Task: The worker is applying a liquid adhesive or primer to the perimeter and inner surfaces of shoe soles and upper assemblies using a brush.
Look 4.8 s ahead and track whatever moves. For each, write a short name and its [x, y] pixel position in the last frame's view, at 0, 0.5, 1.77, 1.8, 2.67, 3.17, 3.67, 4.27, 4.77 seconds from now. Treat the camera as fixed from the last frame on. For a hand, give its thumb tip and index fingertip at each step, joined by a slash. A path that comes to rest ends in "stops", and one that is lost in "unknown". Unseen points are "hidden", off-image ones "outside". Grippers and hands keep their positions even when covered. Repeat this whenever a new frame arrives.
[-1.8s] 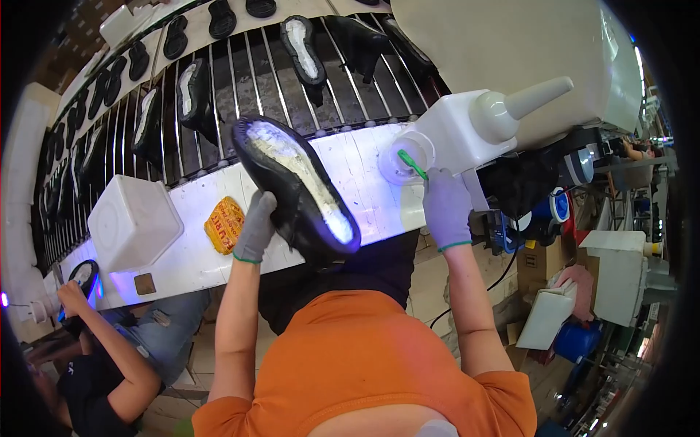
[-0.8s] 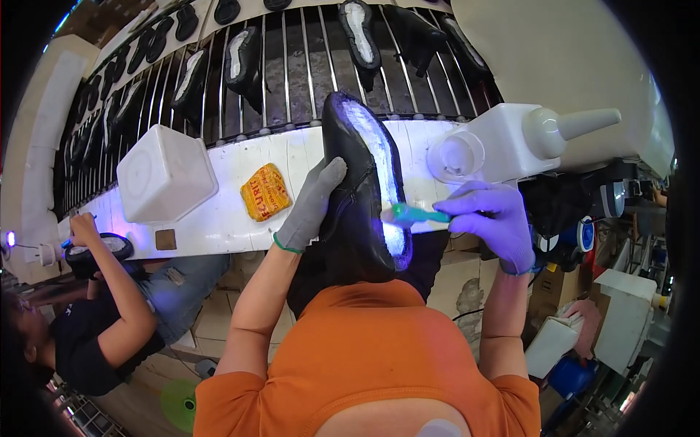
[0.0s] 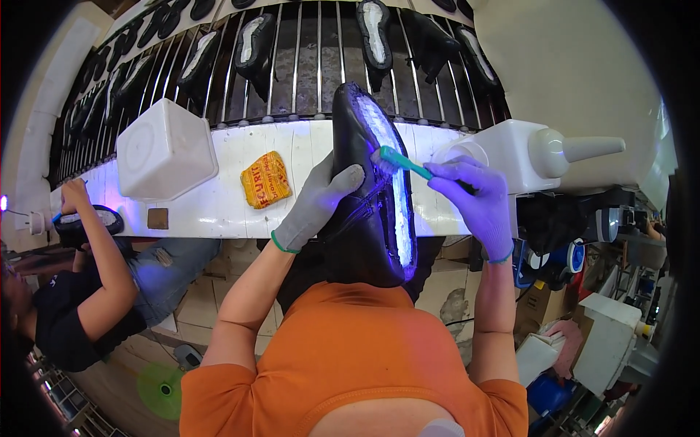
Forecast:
green-handled brush: [407, 165] [402, 116] [408, 191] [407, 205] [409, 204] [414, 250] [414, 240] [427, 244] [413, 207]
black ankle boot: [370, 188] [373, 190] [369, 190] [369, 191] [371, 187] [374, 224] [380, 253] [375, 252] [376, 233]
left hand: [360, 166]/[365, 158] [378, 195]/[365, 150] [359, 169]/[371, 163] [358, 168]/[370, 162] [359, 153]/[370, 158] [378, 169]/[395, 185] [424, 251]/[432, 225] [401, 280]/[418, 271] [395, 201]/[407, 216]
right hand: [435, 187]/[430, 170] [429, 143]/[426, 129] [440, 199]/[432, 186] [440, 210]/[432, 196] [444, 212]/[434, 197] [446, 247]/[433, 228] [441, 234]/[425, 215] [454, 243]/[443, 223] [448, 220]/[438, 201]

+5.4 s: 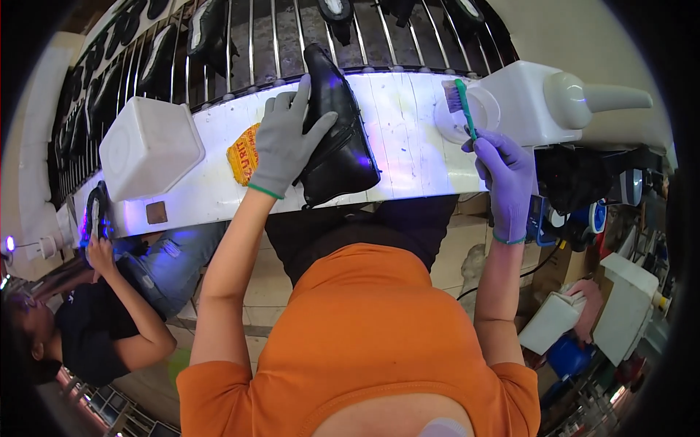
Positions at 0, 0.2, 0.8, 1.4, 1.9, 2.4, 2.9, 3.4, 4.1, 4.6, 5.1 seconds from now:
green-handled brush: [465, 109] [456, 125] [441, 132] [438, 141] [437, 144] [425, 140] [426, 144] [441, 136] [425, 142] [422, 148] [471, 147]
black ankle boot: [335, 133] [342, 134] [335, 131] [329, 130] [318, 136] [331, 129] [253, 90] [236, 31] stops
black ankle boot: [397, 9] [397, 9] [397, 9] [397, 9] [397, 9] [397, 9] [397, 9] [397, 9] outside outside outside
left hand: [334, 115]/[311, 83] [334, 122]/[325, 86] [335, 151]/[353, 116] [342, 164]/[355, 137] [268, 100]/[267, 95] [334, 197]/[312, 118] [231, 129]/[266, 91] [233, 36]/[208, 45] outside outside outside
right hand: [479, 142]/[471, 131] [466, 155]/[459, 148] [455, 162]/[446, 161] [452, 173]/[444, 168] [451, 173]/[443, 170] [441, 167]/[433, 168] [440, 169]/[431, 163] [453, 161]/[443, 152] [439, 164]/[431, 166] [437, 167]/[429, 164] [481, 170]/[480, 157]

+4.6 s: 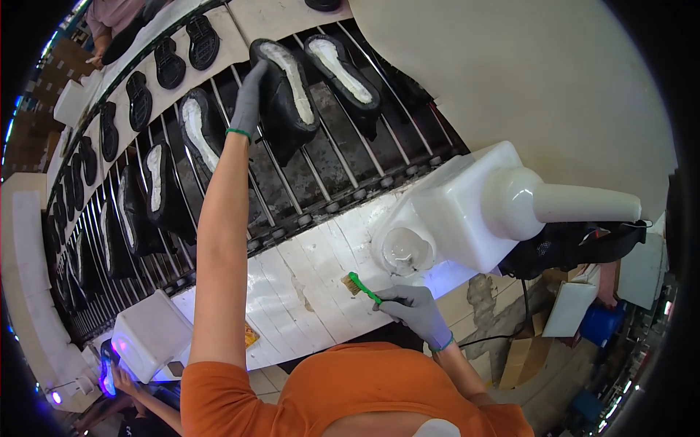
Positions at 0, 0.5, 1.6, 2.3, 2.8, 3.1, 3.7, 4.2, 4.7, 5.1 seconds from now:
green-handled brush: [365, 290] [411, 275] [416, 259] [344, 389] [344, 324] [338, 260] [346, 341] [346, 406] [343, 400] [332, 403]
black ankle boot: [284, 98] [249, 156] [297, 344] [316, 364] [328, 350] [329, 349] [328, 352] [322, 358] [330, 369] [327, 355]
left hand: [258, 63]/[272, 66] [182, 121]/[205, 100] [312, 336]/[297, 331] [338, 368]/[283, 374] [334, 346]/[302, 359] [329, 348]/[308, 357] [340, 344]/[294, 357] [322, 350]/[291, 352] [335, 374]/[314, 357] [336, 389]/[333, 348]
right hand: [383, 305]/[376, 302] [425, 296]/[423, 280] [429, 278]/[414, 264] [369, 391]/[358, 381] [368, 340]/[364, 327] [365, 281]/[367, 267] [372, 356]/[364, 343] [370, 402]/[357, 398] [366, 406]/[356, 398] [365, 403]/[346, 404]

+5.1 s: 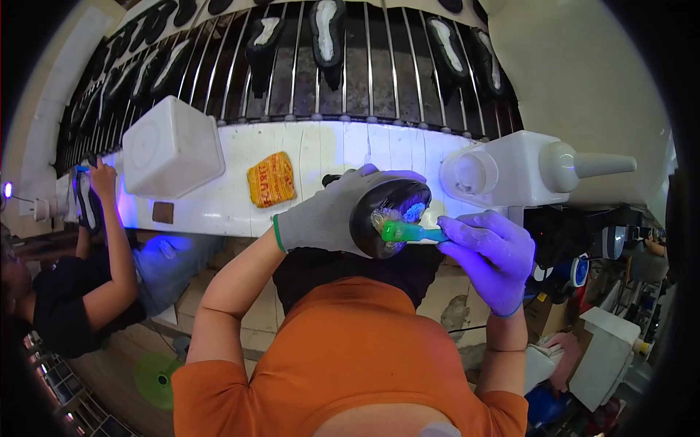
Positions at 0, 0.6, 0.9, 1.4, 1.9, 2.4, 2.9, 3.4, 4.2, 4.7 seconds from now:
green-handled brush: [411, 233] [415, 167] [433, 182] [470, 187] [475, 183] [424, 222] [437, 158] [448, 110] [412, 251] [414, 245]
black ankle boot: [389, 216] [389, 187] [373, 171] [365, 182] [364, 184] [386, 187] [396, 201] [396, 195] [380, 196] [378, 194]
left hand: [389, 250]/[415, 195] [375, 236]/[402, 178] [359, 215]/[379, 166] [339, 170]/[358, 166] [334, 151]/[364, 157] [370, 167]/[377, 152] [398, 209]/[395, 163] [397, 223]/[390, 152] [373, 180]/[376, 175] [373, 163]/[382, 161]
right hand: [442, 248]/[444, 220] [457, 194]/[460, 168] [481, 207]/[477, 192] [480, 210]/[482, 206] [481, 210]/[469, 204] [455, 242]/[455, 218] [464, 184]/[464, 163] [473, 143]/[472, 126] [447, 251]/[441, 235] [447, 250]/[441, 231]

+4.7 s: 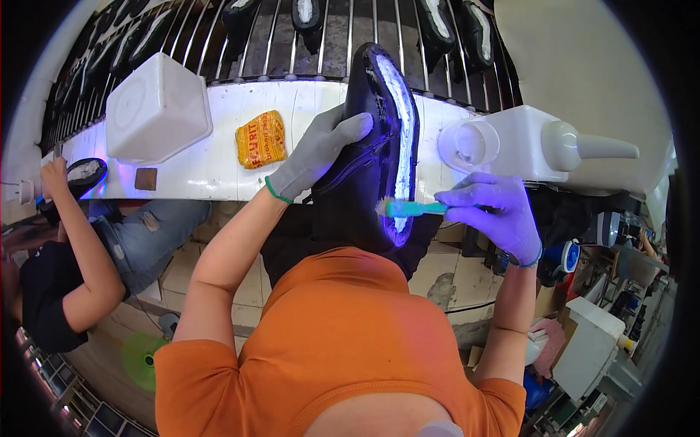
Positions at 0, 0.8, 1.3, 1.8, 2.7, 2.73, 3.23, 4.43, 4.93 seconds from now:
green-handled brush: [413, 208] [422, 218] [426, 219] [422, 214] [441, 171] [441, 169] [419, 165] [414, 167] [412, 164]
black ankle boot: [374, 153] [376, 217] [379, 229] [375, 209] [357, 143] [355, 144] [353, 142] [333, 15] [333, 15]
black ankle boot: [477, 36] [477, 36] [477, 36] [477, 36] [477, 36] [477, 36] [477, 36] [477, 36] [447, 39]
left hand: [371, 118]/[379, 120] [411, 164]/[430, 175] [406, 246]/[423, 254] [404, 154]/[419, 167] [377, 143]/[347, 99] [376, 149]/[347, 98] [341, 203]/[346, 123] outside outside/[445, 12]
right hand: [449, 215]/[443, 193] [452, 219]/[442, 194] [455, 212]/[444, 190] [456, 216]/[449, 193] [451, 196]/[445, 184] [450, 195]/[443, 185] [430, 186]/[421, 186] [423, 188]/[414, 191] [418, 182]/[408, 179]

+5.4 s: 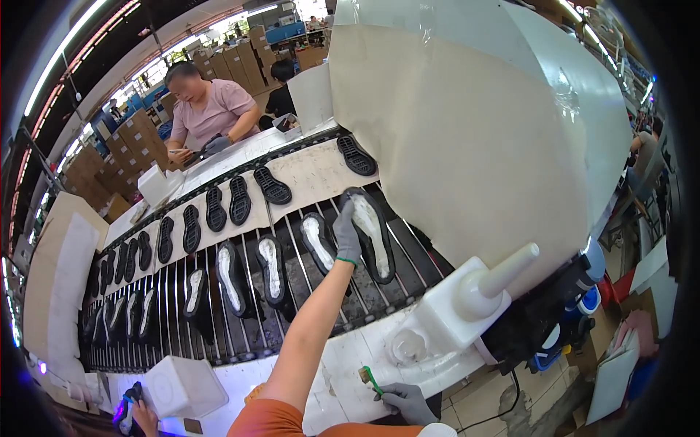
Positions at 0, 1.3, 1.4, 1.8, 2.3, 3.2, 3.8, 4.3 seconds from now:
green-handled brush: [373, 382] [414, 349] [416, 346] [416, 345] outside [358, 356] [351, 419] outside
black ankle boot: [370, 235] [277, 407] [283, 409] [317, 415] [332, 417] [342, 415] [340, 417] [335, 419]
left hand: [349, 202]/[356, 198] [307, 407]/[286, 394] [313, 410]/[289, 395] [333, 417]/[316, 396] [352, 417]/[303, 408] [347, 415]/[316, 417] [343, 416]/[311, 413] [337, 414]/[310, 402]
right hand: [383, 395]/[376, 396] [429, 360]/[431, 353] [432, 361]/[432, 353] [426, 362]/[415, 354] outside/[352, 432] [376, 369]/[377, 359] [370, 427]/[362, 417] outside

